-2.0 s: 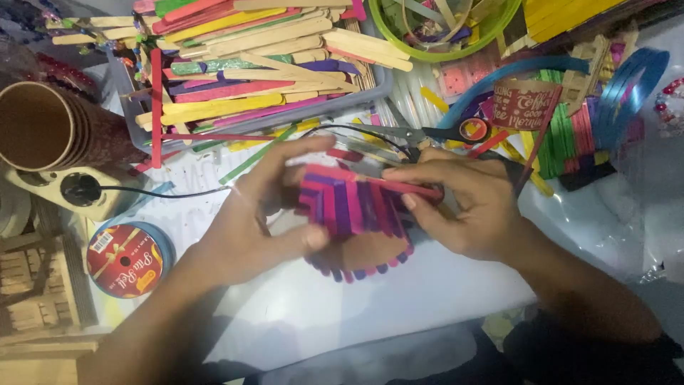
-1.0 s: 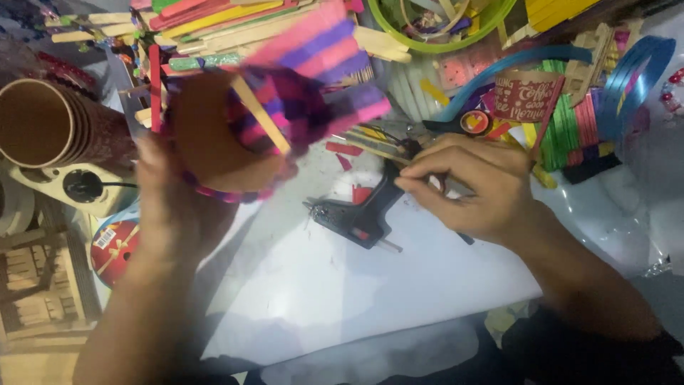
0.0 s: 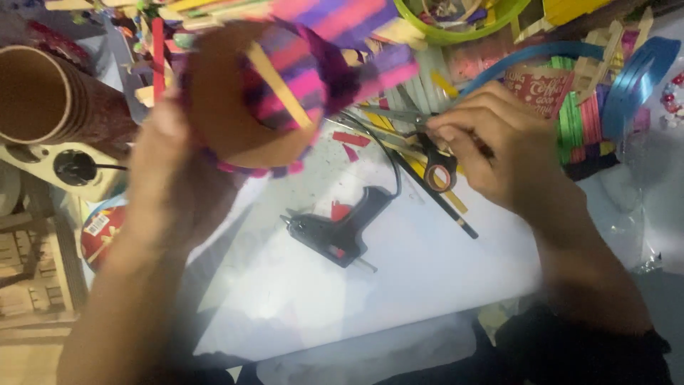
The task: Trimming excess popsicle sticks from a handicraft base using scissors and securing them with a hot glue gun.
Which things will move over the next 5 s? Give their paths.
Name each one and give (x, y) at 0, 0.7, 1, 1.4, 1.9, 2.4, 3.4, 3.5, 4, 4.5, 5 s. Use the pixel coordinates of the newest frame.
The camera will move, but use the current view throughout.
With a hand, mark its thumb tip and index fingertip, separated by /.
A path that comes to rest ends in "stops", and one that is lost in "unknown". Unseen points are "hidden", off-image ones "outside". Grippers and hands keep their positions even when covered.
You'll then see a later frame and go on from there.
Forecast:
paper cup covered in pink and purple popsicle sticks: (278, 91) (343, 140) (342, 137) (342, 163) (355, 207) (352, 207) (372, 209) (368, 200) (348, 163) (315, 150) (281, 158)
black-handled scissors: (420, 130) (420, 130) (420, 130) (420, 130) (420, 130) (420, 130) (420, 130) (420, 130) (420, 130) (437, 143) (462, 152)
left hand: (176, 114)/(248, 51) (303, 186)/(276, 77) (270, 144)/(291, 107) (268, 129)/(340, 110) (346, 263)/(340, 121) (353, 295)/(340, 136) (379, 322)/(376, 185) (368, 317)/(357, 144) (342, 211)/(320, 97) (312, 202)/(304, 88) (280, 202)/(271, 81)
right hand: (440, 128)/(434, 123) (447, 152)/(422, 148) (448, 168)/(427, 173) (419, 215)/(446, 131) (426, 200)/(408, 162) (426, 207)/(411, 135) (428, 178)/(428, 135) (426, 172)/(443, 121) (462, 147)/(462, 99) (444, 166)/(435, 113) (505, 198)/(471, 138)

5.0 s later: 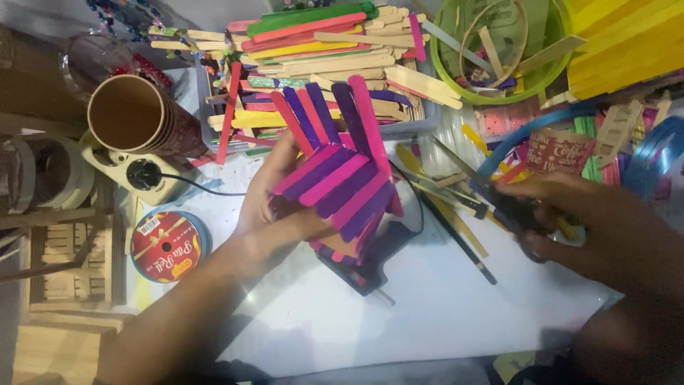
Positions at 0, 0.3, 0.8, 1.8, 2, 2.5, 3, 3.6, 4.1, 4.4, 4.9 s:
paper cup covered in pink and purple popsicle sticks: (340, 184) (327, 207) (354, 229) (380, 203) (381, 206) (380, 200) (375, 201) (373, 204) stops
black-handled scissors: (492, 197) (469, 201) (422, 233) (434, 202) (436, 200) (439, 217) stops
left hand: (337, 220)/(338, 122) (301, 225)/(319, 130) (364, 237)/(358, 186) (375, 262)/(379, 156) (380, 271)/(378, 166) (375, 257)/(391, 165) (370, 255)/(370, 154) (368, 259)/(374, 161) (366, 256)/(372, 163) (369, 261)/(375, 165) (374, 269)/(380, 167)
right hand: (527, 245)/(498, 185) (468, 270)/(485, 188) (428, 291)/(442, 216) (448, 278)/(408, 232) (450, 277)/(412, 238) (462, 296)/(455, 214) (460, 298)/(450, 215) (452, 296)/(446, 211) (448, 296)/(443, 212) (448, 297)/(449, 214) (445, 283)/(443, 217)

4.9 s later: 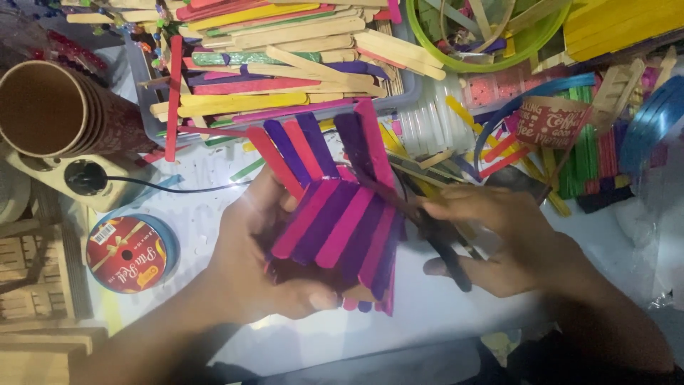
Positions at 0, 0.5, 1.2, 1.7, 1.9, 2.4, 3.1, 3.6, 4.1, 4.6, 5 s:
paper cup covered in pink and purple popsicle sticks: (337, 222) (349, 234) (345, 221) (345, 222) (343, 223) (356, 231) (345, 230) (355, 235) (358, 239) (362, 223) (374, 236)
black-handled scissors: (417, 217) (427, 222) (418, 218) (413, 211) (411, 211) (420, 218) (428, 218) (422, 215) (417, 217) (428, 217) (433, 224)
left hand: (337, 305)/(343, 167) (331, 328)/(355, 169) (324, 291)/(346, 164) (343, 298)/(358, 170) (333, 301)/(360, 170) (354, 310)/(362, 158) (339, 303)/(356, 165) (347, 310)/(351, 170) (338, 309)/(362, 183) (352, 295)/(357, 166) (356, 323)/(359, 178)
right hand: (431, 276)/(426, 206) (455, 295)/(424, 205) (451, 301)/(415, 211) (434, 287)/(429, 200) (431, 286)/(427, 202) (439, 297)/(427, 204) (452, 301)/(426, 204) (445, 298)/(428, 200) (440, 299)/(428, 203) (451, 303)/(431, 208) (449, 302)/(428, 202)

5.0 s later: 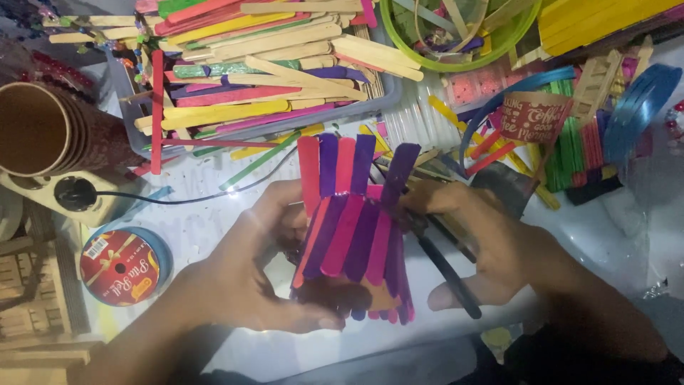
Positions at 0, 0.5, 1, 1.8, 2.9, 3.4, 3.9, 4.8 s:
paper cup covered in pink and purple popsicle sticks: (351, 241) (344, 243) (342, 244) (326, 250) (328, 248) (327, 255) (325, 263) (331, 262)
black-handled scissors: (415, 225) (413, 230) (407, 225) (414, 224) (406, 226) (411, 231) (415, 237) (410, 239)
left hand: (336, 327)/(333, 184) (327, 332)/(331, 188) (320, 337)/(327, 187) (301, 341)/(328, 195) (307, 330)/(341, 223) (300, 342)/(341, 214) (304, 349)/(339, 245) (303, 350)/(344, 244)
right hand: (433, 302)/(409, 203) (434, 304)/(420, 205) (436, 304)/(425, 210) (432, 303)/(425, 213) (437, 301)/(410, 213) (441, 302)/(415, 214) (449, 316)/(415, 228) (440, 313)/(418, 223)

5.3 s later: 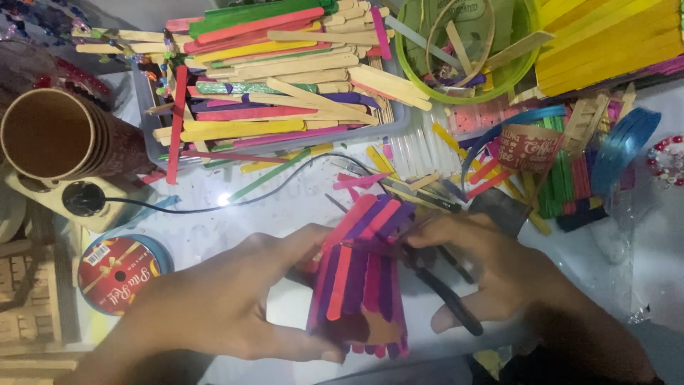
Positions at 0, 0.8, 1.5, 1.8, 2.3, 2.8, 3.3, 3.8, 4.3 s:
paper cup covered in pink and purple popsicle sticks: (358, 280) (347, 272) (337, 224) (338, 232) (333, 227) (334, 241) (333, 253) (334, 248) (340, 253)
black-handled scissors: (409, 257) (413, 250) (386, 228) (392, 233) (387, 225) (395, 232) (405, 242) (407, 252) (409, 249)
left hand: (336, 359)/(374, 239) (318, 347)/(364, 226) (315, 225)/(317, 177) (323, 225)/(318, 187) (320, 220)/(313, 183) (313, 238)/(315, 193) (301, 257)/(315, 206) (314, 249)/(317, 203) (307, 251)/(320, 205)
right hand: (439, 329)/(414, 240) (441, 321)/(415, 234) (388, 297)/(399, 218) (397, 311)/(406, 219) (397, 309)/(403, 218) (398, 310)/(390, 235) (404, 292)/(406, 224) (401, 297)/(405, 234) (404, 310)/(398, 219)

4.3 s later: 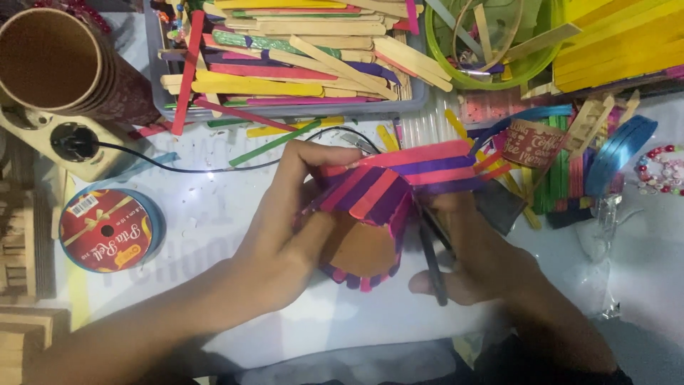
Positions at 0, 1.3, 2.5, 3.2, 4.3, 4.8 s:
paper cup covered in pink and purple popsicle sticks: (363, 216) (368, 218) (375, 234) (361, 224) (380, 198) (356, 195)
black-handled scissors: (424, 222) (418, 211) (439, 232) (423, 220) (442, 200) (415, 211)
left hand: (328, 211)/(347, 166) (328, 217)/(349, 165) (337, 224)/(359, 184) (322, 226)/(345, 166) (314, 187)/(318, 123) (320, 165)/(340, 132)
right hand: (413, 282)/(416, 191) (417, 284)/(427, 204) (449, 310)/(412, 188) (425, 287)/(420, 209) (425, 286)/(408, 221) (429, 301)/(393, 218)

